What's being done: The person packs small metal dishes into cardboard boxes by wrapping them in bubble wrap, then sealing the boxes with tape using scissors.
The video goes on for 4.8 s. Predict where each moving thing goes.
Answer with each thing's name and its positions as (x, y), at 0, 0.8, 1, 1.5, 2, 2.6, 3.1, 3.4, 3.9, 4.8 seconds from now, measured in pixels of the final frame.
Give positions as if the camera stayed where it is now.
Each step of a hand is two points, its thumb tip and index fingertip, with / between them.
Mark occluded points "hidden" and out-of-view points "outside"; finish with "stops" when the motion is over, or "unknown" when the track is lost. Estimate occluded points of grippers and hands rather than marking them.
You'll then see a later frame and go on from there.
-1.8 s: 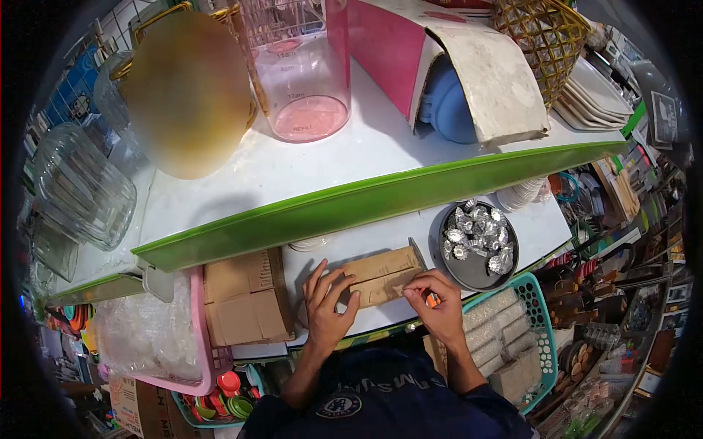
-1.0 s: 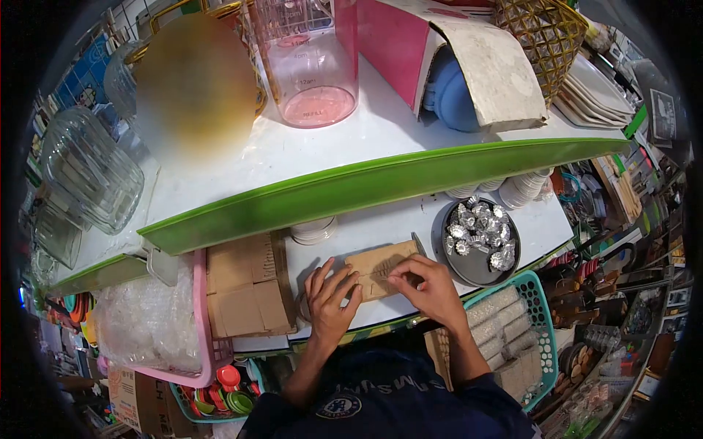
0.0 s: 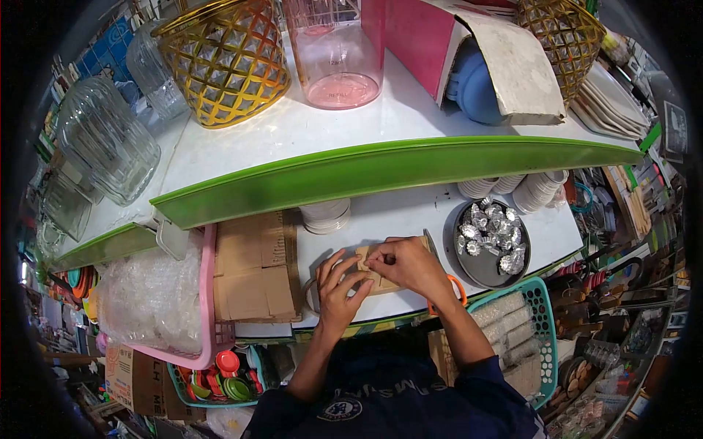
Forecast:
small brown cardboard box: (382, 274) (380, 274) (382, 273) (380, 273) (390, 268) (390, 265) (390, 273) (392, 278) (389, 283) (383, 301)
right hand: (372, 265)/(374, 257) (371, 256)/(380, 237) (370, 258)/(379, 239) (375, 251)/(377, 241) (415, 245)/(417, 240) (419, 243)/(415, 231) (410, 263)/(409, 247) (412, 266)/(408, 252) (408, 275)/(405, 261) (372, 272)/(373, 261)

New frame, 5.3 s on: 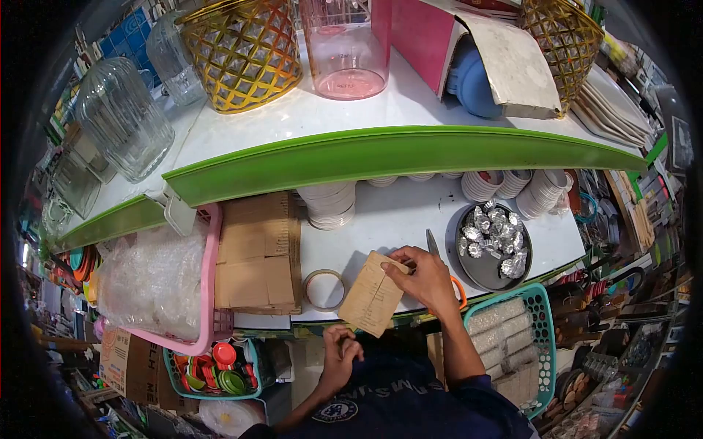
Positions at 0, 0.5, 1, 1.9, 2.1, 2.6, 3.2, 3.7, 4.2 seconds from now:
small brown cardboard box: (373, 294) (367, 309) (375, 316) (392, 319) (376, 334) (306, 368) (231, 338) (230, 329) (216, 336)
clear bubble wrap sheet: hidden hidden hidden hidden hidden hidden (154, 273) (145, 279) (138, 275)
left hand: (352, 345)/(343, 328) (349, 332)/(329, 309) (350, 336)/(330, 303) (362, 322)/(353, 285) (343, 337)/(337, 302) (277, 385)/(261, 336) (192, 303)/(181, 277) (126, 285)/(114, 263) (117, 288)/(97, 268)
right hand: (386, 268)/(396, 259) (389, 288)/(403, 280) (401, 304)/(406, 270) (420, 312)/(421, 280) (405, 332)/(407, 293) (330, 366)/(329, 320) (243, 342)/(249, 293) (243, 339)/(249, 291) (224, 345)/(232, 297)

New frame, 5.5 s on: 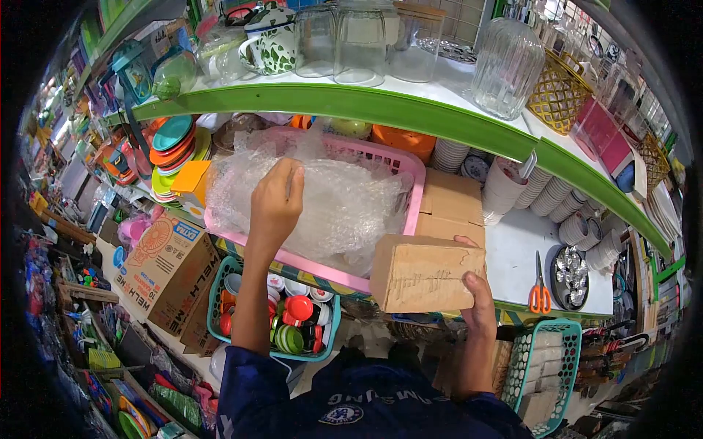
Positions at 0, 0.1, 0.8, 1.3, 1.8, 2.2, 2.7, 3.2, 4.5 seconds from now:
small brown cardboard box: (426, 274) (426, 274) (414, 273) (377, 270) (387, 256) (422, 242) (408, 252) (401, 260) (577, 305)
clear bubble wrap sheet: (335, 203) (338, 203) (341, 201) (335, 184) (319, 183) (319, 200) (349, 190) (349, 195) (513, 216)
left hand: (301, 168)/(297, 174) (307, 171)/(299, 170) (305, 184)/(307, 201) (280, 176)/(299, 187) (253, 168)/(274, 182) (222, 167)/(235, 180) (303, 199)/(297, 187) (322, 208)/(317, 183) (432, 194)/(430, 182)
right hand: (467, 276)/(458, 239) (467, 274)/(456, 236) (468, 252)/(431, 212) (410, 243)/(385, 216) (428, 219)/(393, 209) (473, 210)/(431, 193) (454, 216)/(416, 203) (436, 225)/(413, 222) (622, 287)/(591, 246)

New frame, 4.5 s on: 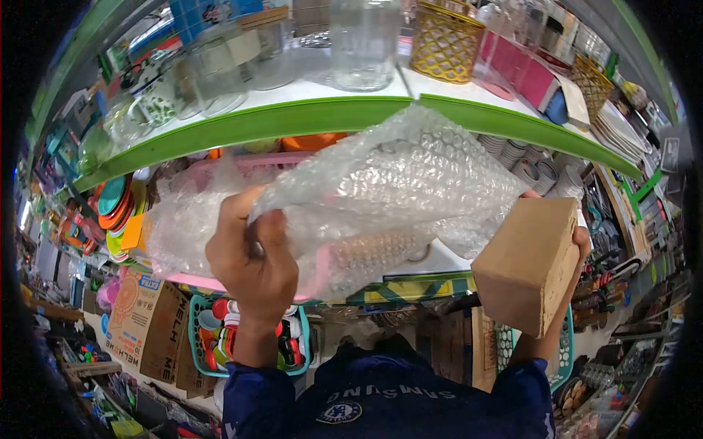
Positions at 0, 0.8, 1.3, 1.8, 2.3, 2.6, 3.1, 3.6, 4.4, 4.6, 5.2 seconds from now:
small brown cardboard box: (529, 263) (556, 253) (529, 212) (529, 188) (528, 184) (528, 185) (523, 177) (521, 175) (502, 173) (497, 172) (492, 175)
clear bubble wrap sheet: (395, 192) (494, 227) (469, 205) (473, 213) (474, 221) (480, 222) (480, 225) (478, 222) (488, 232) (485, 233) (488, 246)
left hand: (266, 204)/(265, 192) (458, 180)/(455, 158) (488, 264)/(491, 244) (461, 271)/(471, 258) (465, 285)/(477, 272) (470, 289)/(485, 273) (476, 297)/(488, 279) (479, 295)/(494, 276) (492, 263)/(489, 246) (508, 238)/(498, 229) (502, 219)/(493, 210)
right hand: (580, 231)/(530, 193) (582, 227)/(554, 221) (556, 193)/(538, 195) (554, 176)/(538, 179) (555, 175)/(538, 177) (554, 176)/(539, 177) (549, 169)/(535, 171) (549, 166)/(535, 168) (534, 162)/(519, 167) (527, 162)/(510, 168) (520, 164)/(503, 172)

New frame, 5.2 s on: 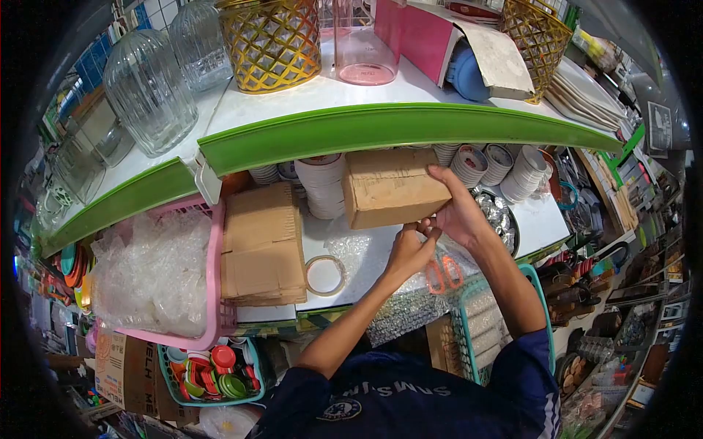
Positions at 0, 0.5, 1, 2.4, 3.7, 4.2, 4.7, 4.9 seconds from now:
small brown cardboard box: (395, 188) (426, 181) (438, 177) (420, 227) (399, 238) (409, 232) (429, 240) (429, 243)
clear bubble wrap sheet: (409, 272) (413, 258) (405, 251) (390, 289) (376, 279) (374, 267) stops
left hand: (433, 230)/(423, 220) (401, 284)/(402, 255) (394, 287)/(394, 266) (392, 303)/(398, 287) (354, 334)/(363, 313) (365, 326)/(348, 311) (362, 336)/(364, 330) (352, 340)/(355, 336)
right hand: (433, 167)/(415, 179) (458, 166)/(447, 172) (473, 160)/(458, 168) (461, 174)/(436, 183) (431, 215)/(410, 227) (446, 214)/(421, 225) (469, 224)/(442, 228) (467, 227)/(439, 231)

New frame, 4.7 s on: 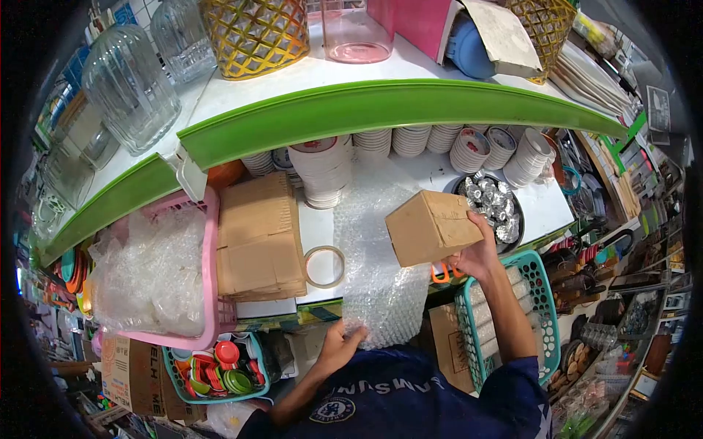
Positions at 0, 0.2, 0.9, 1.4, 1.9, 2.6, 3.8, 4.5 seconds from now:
small brown cardboard box: (432, 227) (432, 231) (449, 215) (461, 214) (467, 192) (458, 194) (448, 302) (472, 312)
clear bubble wrap sheet: (376, 261) (374, 262) (383, 264) (382, 267) (376, 263) (367, 261) (388, 249) (399, 260)
left hand: (364, 329)/(367, 323) (355, 333)/(358, 329) (306, 328)/(376, 299) (374, 334)/(377, 333) (358, 347)/(361, 346) (356, 338)/(362, 335) (298, 294)/(369, 290) (366, 234)/(394, 239)
right hand: (473, 211)/(445, 215) (471, 213)/(442, 218) (488, 216)/(455, 214) (494, 219)/(463, 215) (500, 199)/(473, 197) (499, 191)/(468, 190) (480, 265)/(447, 265) (501, 270)/(456, 271)

